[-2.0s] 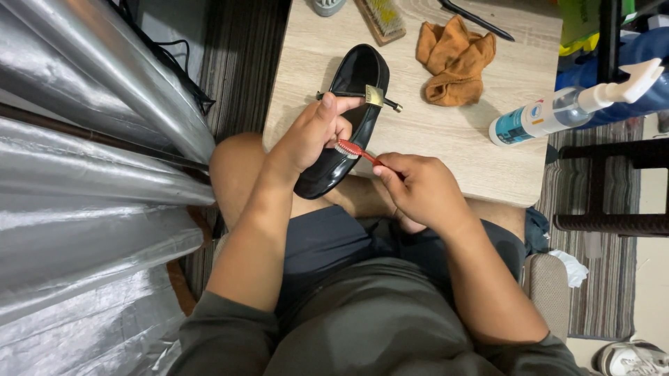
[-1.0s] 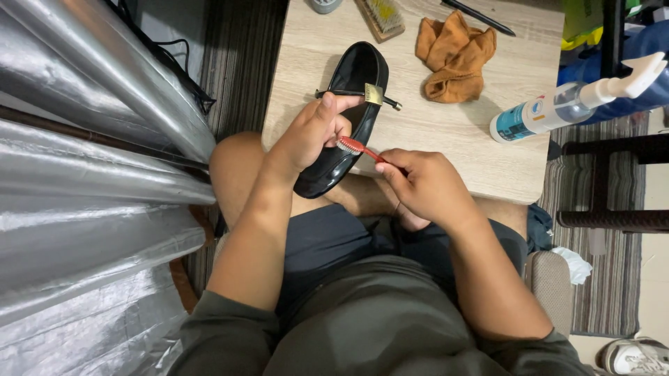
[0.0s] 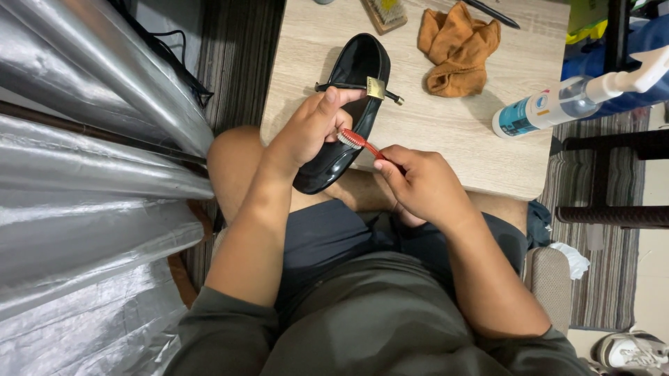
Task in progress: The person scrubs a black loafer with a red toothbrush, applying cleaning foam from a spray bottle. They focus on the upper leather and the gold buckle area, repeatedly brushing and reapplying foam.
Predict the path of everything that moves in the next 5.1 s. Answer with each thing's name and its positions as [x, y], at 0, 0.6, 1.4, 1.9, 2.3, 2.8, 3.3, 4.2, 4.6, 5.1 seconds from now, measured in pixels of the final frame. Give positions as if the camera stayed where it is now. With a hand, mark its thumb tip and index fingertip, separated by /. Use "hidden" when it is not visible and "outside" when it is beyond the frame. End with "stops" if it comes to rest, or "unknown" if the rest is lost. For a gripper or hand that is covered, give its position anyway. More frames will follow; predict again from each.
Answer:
red toothbrush: [385, 160] [373, 173] [395, 153] [394, 157] [398, 152] [401, 154] [410, 148] [406, 138] stops
left hand: [330, 85]/[366, 93] [330, 87]/[367, 95] [325, 86]/[364, 94] [326, 86]/[366, 94] [324, 85]/[364, 93] [323, 85]/[365, 95] [341, 91]/[375, 98] [346, 93]/[372, 96] [348, 95]/[372, 98] [353, 97]/[373, 101]
right hand: [380, 162]/[376, 162] [371, 176]/[367, 172] [390, 162]/[389, 153] [389, 165]/[392, 156] [395, 159]/[395, 152] [402, 162]/[396, 152] [412, 155]/[409, 147] [404, 136]/[412, 141] [398, 132]/[409, 137] [395, 133]/[408, 139]

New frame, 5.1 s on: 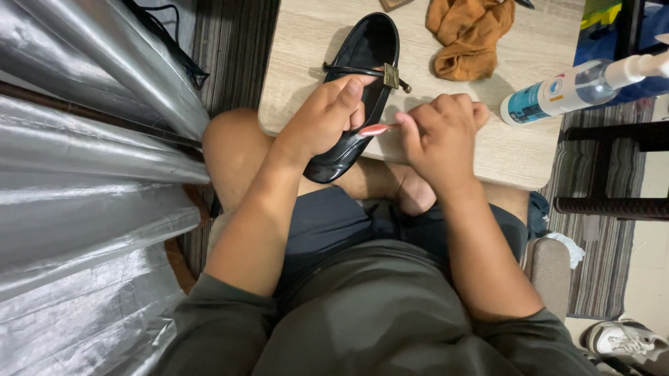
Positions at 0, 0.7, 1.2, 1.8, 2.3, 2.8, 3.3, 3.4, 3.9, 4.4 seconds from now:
black loafer with gold buckle: [358, 98] [357, 100] [360, 91] [352, 71] [340, 99] [342, 104] [343, 103] [343, 101] [340, 99] [337, 96]
red toothbrush: [406, 125] [385, 136] [392, 126] [400, 115] [381, 136] [380, 130] [379, 128] [371, 136] stops
left hand: [356, 78]/[377, 83] [378, 103]/[385, 64] [375, 88]/[382, 57] [359, 98]/[354, 32] [345, 96]/[354, 63] [342, 81]/[365, 73] [343, 71]/[365, 72] [342, 66]/[365, 74] [340, 65]/[359, 80] [339, 63]/[358, 78]
right hand: [399, 118]/[412, 124] [372, 133]/[388, 135] [372, 126]/[386, 128] [395, 110]/[406, 110] [372, 131]/[385, 132] [368, 128]/[383, 128] [366, 124]/[384, 128] [358, 133]/[375, 132] [354, 132]/[375, 135] [356, 128]/[377, 131]

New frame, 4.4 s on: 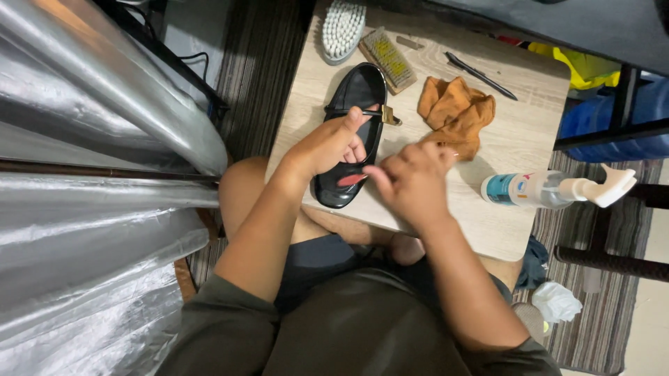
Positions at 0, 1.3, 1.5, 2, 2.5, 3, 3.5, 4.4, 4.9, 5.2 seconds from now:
black loafer with gold buckle: [350, 135] [357, 133] [352, 133] [342, 136] [342, 138] [342, 143] [341, 144] [339, 143] [336, 156] [336, 155]
red toothbrush: [378, 173] [435, 164] [438, 169] [440, 174] [440, 174] [440, 174] [440, 174] [440, 174] [435, 169] [431, 179]
clear spray bottle with blue label: [546, 189] [546, 189] [546, 189] [546, 189] [554, 172] [402, 254] [396, 254] [554, 161] [549, 156] [549, 156]
left hand: [354, 107]/[372, 117] [361, 111]/[372, 143] [363, 105]/[372, 133] [360, 111]/[362, 123] [384, 132]/[359, 157] [378, 128]/[366, 150] [377, 125]/[367, 150] [383, 118]/[358, 159] [365, 121]/[365, 156] [360, 118]/[363, 149]
right hand: [365, 169]/[386, 173] [435, 175]/[442, 160] [445, 188]/[446, 166] [475, 190]/[502, 173] [540, 162]/[624, 139] [380, 236]/[379, 214] [373, 226]/[373, 212] [548, 160]/[607, 140] [438, 185]/[443, 163] [439, 194]/[432, 168]

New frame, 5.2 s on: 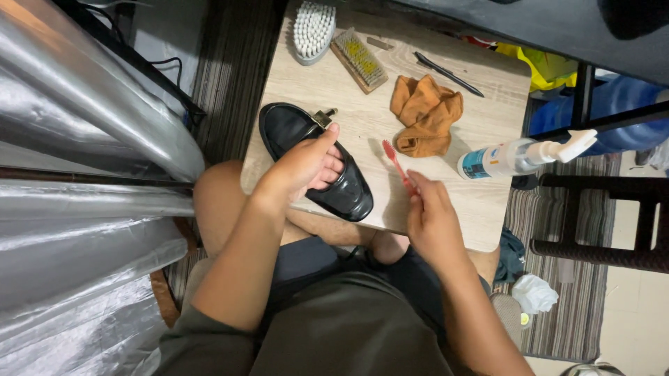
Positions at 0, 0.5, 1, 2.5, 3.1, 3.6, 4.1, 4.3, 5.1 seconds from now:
red toothbrush: [407, 182] [379, 211] [368, 198] [376, 210] [358, 168] [376, 212] [358, 166] [367, 193] [360, 163]
right hand: [416, 196]/[408, 171] [388, 232]/[381, 213] [377, 219]/[368, 199] [385, 241]/[378, 210] [364, 186]/[359, 163] [381, 245]/[377, 211] [364, 184]/[359, 161] [374, 224]/[367, 193] [367, 185]/[357, 157]

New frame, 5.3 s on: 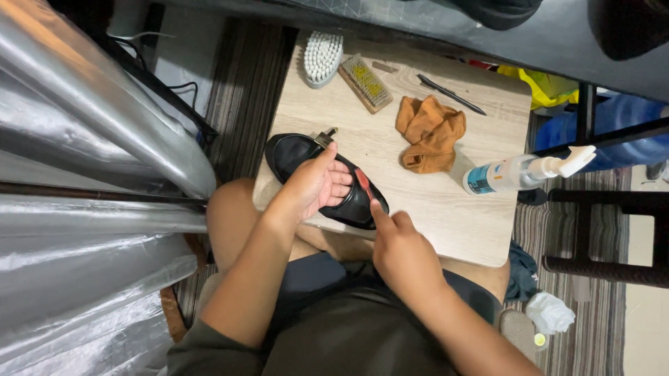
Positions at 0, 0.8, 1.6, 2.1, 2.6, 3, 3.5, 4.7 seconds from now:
red toothbrush: [374, 203] [367, 186] [369, 195] [374, 206] [369, 197] [366, 189] [374, 213] [367, 209]
right hand: [383, 236]/[377, 202] [374, 213]/[364, 184] [375, 222]/[368, 192] [380, 239]/[375, 207] [374, 232]/[370, 195] [373, 225]/[367, 187] [382, 244]/[375, 212] [374, 240]/[368, 208]

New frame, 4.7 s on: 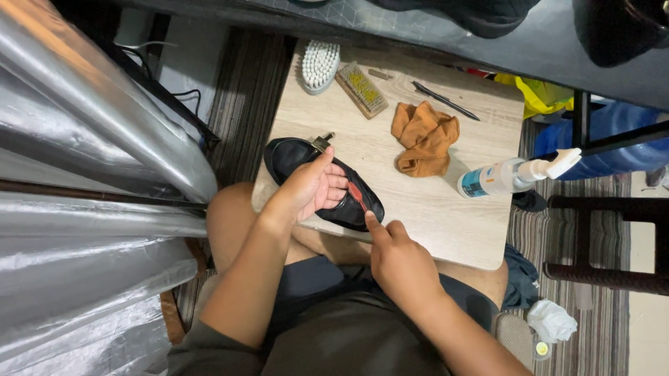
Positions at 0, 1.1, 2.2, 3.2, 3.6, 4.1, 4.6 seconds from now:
red toothbrush: [369, 214] [374, 208] [371, 194] [371, 208] [378, 228] [365, 192] [377, 229]
right hand: [376, 245]/[370, 214] [380, 237]/[374, 209] [378, 220]/[371, 193] [378, 242]/[372, 210] [385, 259]/[380, 227] [372, 218]/[363, 189] [385, 262]/[378, 228]

